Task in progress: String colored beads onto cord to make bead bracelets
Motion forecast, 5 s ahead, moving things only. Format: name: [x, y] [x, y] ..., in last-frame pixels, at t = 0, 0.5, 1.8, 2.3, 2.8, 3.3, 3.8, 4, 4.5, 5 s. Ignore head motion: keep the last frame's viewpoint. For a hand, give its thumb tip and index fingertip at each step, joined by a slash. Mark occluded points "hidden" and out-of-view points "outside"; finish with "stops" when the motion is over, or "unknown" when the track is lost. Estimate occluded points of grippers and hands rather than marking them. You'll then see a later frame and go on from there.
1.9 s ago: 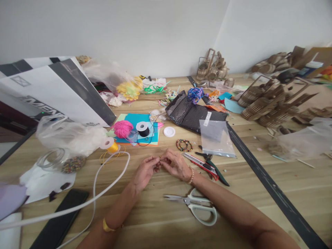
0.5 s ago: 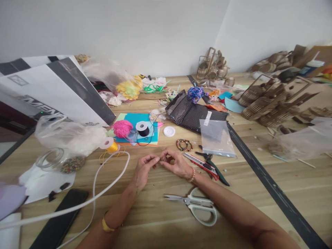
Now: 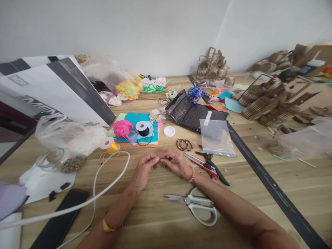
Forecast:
left hand: [160, 158]/[159, 161] [160, 159]/[160, 161] [161, 161]/[161, 163] [159, 158]/[159, 160] [158, 156]/[158, 159] [158, 156]/[157, 159] [160, 162]/[159, 162] [161, 165]/[162, 164] [162, 163]/[162, 163] [158, 160]/[158, 161]

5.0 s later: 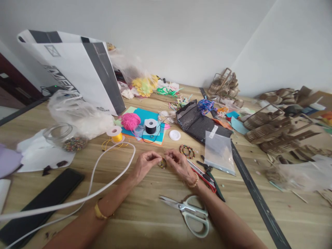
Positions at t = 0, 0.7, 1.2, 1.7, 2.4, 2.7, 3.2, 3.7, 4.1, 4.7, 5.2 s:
right hand: [166, 158]/[164, 156] [163, 163]/[160, 158] [163, 161]/[162, 161] [164, 160]/[163, 163] stops

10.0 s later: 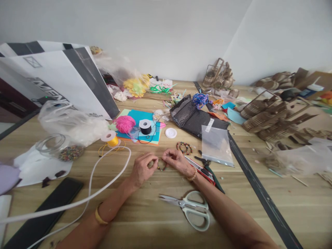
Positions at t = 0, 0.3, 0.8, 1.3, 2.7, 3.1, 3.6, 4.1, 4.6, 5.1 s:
multicolored bead bracelet: [161, 165] [161, 164] [160, 163] [160, 163] [163, 166] [163, 166] [161, 164] [153, 160] [154, 167] [155, 166]
left hand: [156, 160]/[158, 162] [156, 159]/[157, 162] [152, 157]/[153, 161] [156, 154]/[158, 157] [165, 166]/[164, 161] [159, 160]/[161, 161] [155, 158]/[154, 163] [156, 153]/[155, 159] [161, 163]/[161, 162] [162, 167]/[163, 162]
right hand: [162, 158]/[163, 161] [163, 157]/[162, 157] [163, 159]/[163, 161] [162, 158]/[163, 160] [161, 157]/[161, 160] [162, 157]/[162, 157] [165, 159]/[165, 163] [166, 157]/[167, 160] [161, 158]/[160, 158] [163, 161]/[168, 168]

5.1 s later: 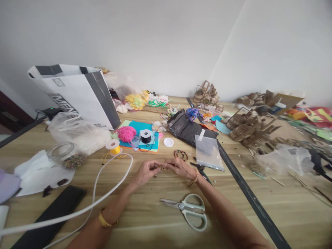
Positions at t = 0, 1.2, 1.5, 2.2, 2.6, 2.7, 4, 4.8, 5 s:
white-handled scissors: [184, 208] [184, 208] [184, 210] [181, 190] [176, 187] [175, 186] [172, 180] [174, 180] [179, 179]
left hand: [163, 171]/[163, 167] [160, 164]/[157, 167] [162, 167]/[160, 169] stops
right hand: [164, 165]/[168, 172] [191, 207]/[187, 202] [193, 221]/[181, 204] [183, 207]/[179, 187] [176, 201]/[173, 185] [176, 198]/[172, 185] [173, 186]/[170, 179] [174, 186]/[171, 178] [177, 184]/[174, 176]

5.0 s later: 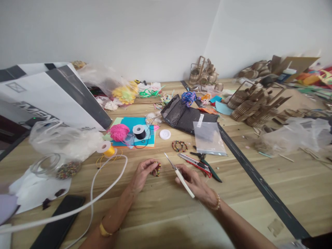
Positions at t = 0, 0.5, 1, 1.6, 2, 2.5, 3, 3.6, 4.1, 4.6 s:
multicolored bead bracelet: [156, 169] [156, 170] [156, 173] [156, 172] [157, 173] [157, 172] [157, 170] [150, 161] stops
white-handled scissors: [178, 173] [177, 178] [175, 181] [174, 182] [173, 182] [173, 182] [173, 183] [181, 176] [177, 189] [178, 189]
left hand: [159, 164]/[160, 164] [159, 167]/[159, 166] [161, 170]/[156, 167] [160, 170]/[155, 167] [160, 170]/[154, 167] [160, 169]/[154, 167] [161, 168]/[155, 166] [150, 158]/[149, 154] [146, 156]/[147, 152] [152, 156]/[150, 160]
right hand: [176, 179]/[173, 171] [176, 186]/[172, 178] [175, 191]/[169, 180] [173, 192]/[170, 187] [172, 192]/[169, 186] [172, 191]/[168, 185] [171, 190]/[170, 187] [184, 180]/[183, 178] [181, 192]/[176, 187] [171, 146]/[167, 144]

